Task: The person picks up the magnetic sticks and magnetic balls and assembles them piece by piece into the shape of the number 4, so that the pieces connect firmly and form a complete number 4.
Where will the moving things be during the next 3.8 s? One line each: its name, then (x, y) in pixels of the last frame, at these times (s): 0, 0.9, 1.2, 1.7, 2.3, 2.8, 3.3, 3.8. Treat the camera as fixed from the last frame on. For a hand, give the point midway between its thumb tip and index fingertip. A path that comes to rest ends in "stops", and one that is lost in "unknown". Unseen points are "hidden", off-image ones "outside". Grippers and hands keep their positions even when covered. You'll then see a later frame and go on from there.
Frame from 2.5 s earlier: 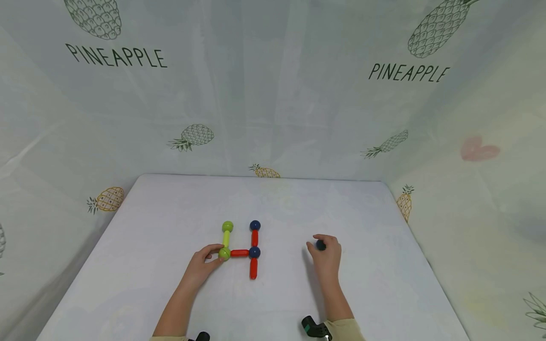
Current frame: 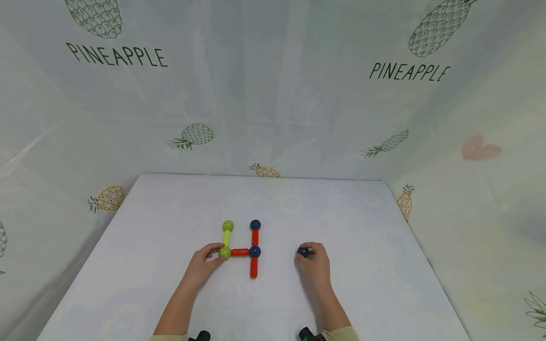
dark blue magnetic ball: (304, 251) (277, 263) (270, 268) (265, 275) (259, 282) (257, 283) stops
right hand: (301, 255) (276, 266) (269, 272) (262, 280) (256, 287) stops

